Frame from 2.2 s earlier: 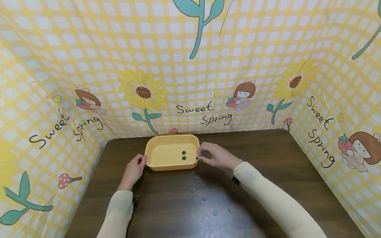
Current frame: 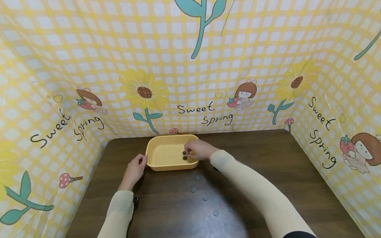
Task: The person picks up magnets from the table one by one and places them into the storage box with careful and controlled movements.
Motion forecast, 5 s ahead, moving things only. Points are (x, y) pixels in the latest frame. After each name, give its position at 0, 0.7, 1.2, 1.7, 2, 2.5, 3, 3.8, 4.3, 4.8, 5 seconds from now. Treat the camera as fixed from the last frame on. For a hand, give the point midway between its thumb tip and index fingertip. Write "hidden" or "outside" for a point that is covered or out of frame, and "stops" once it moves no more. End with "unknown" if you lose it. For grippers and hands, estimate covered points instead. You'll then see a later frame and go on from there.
right hand: (182, 154) (183, 154) (183, 153) (183, 152) (181, 152) (183, 151) (190, 156) (198, 169) (195, 174) (191, 176) (191, 176)

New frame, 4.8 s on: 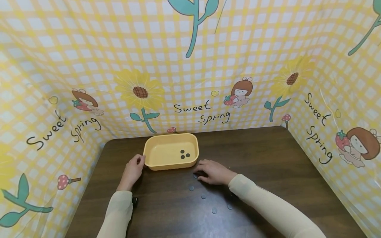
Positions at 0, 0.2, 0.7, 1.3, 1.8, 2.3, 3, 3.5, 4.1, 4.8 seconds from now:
small round black magnet: (195, 177) (195, 177) (196, 176) (196, 176) (196, 177) (197, 177) (198, 176) (198, 175) (197, 172) (194, 166)
right hand: (189, 175) (189, 175) (189, 175) (189, 175) (191, 175) (193, 176) (193, 176) (193, 174) (192, 171) (188, 165)

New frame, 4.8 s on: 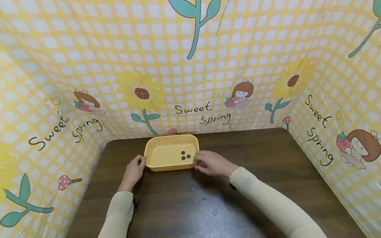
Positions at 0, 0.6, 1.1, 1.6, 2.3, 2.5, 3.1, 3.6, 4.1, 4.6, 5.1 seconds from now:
small round black magnet: (195, 167) (190, 163) (186, 159) (182, 157) (180, 158) stops
right hand: (189, 166) (186, 162) (181, 157) (179, 156) (176, 156) (175, 156) stops

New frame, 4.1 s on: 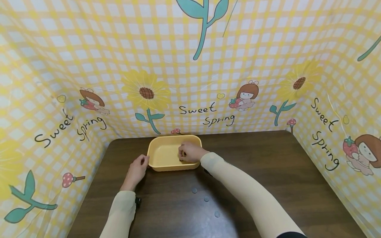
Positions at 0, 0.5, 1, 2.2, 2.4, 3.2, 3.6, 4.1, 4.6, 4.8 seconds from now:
right hand: (175, 158) (174, 156) (176, 155) (192, 159) (195, 162) (206, 175) (203, 186) (201, 192) stops

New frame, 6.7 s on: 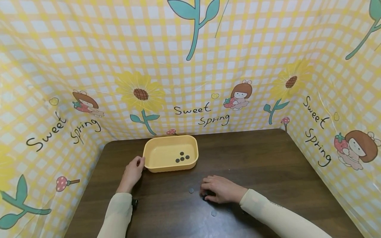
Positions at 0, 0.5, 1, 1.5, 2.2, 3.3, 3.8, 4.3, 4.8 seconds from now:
small round black magnet: (204, 198) (204, 198) (204, 197) (202, 190) (196, 177) (185, 163) (182, 158) (181, 159) (180, 160)
right hand: (198, 195) (199, 196) (198, 194) (197, 189) (190, 175) (180, 160) (177, 156) (176, 157) (176, 159)

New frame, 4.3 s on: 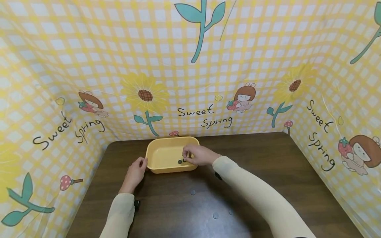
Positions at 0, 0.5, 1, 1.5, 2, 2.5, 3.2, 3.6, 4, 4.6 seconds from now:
right hand: (179, 158) (178, 160) (179, 161) (178, 162) (178, 161) (177, 159) (182, 160) (187, 166) (191, 175) (189, 187)

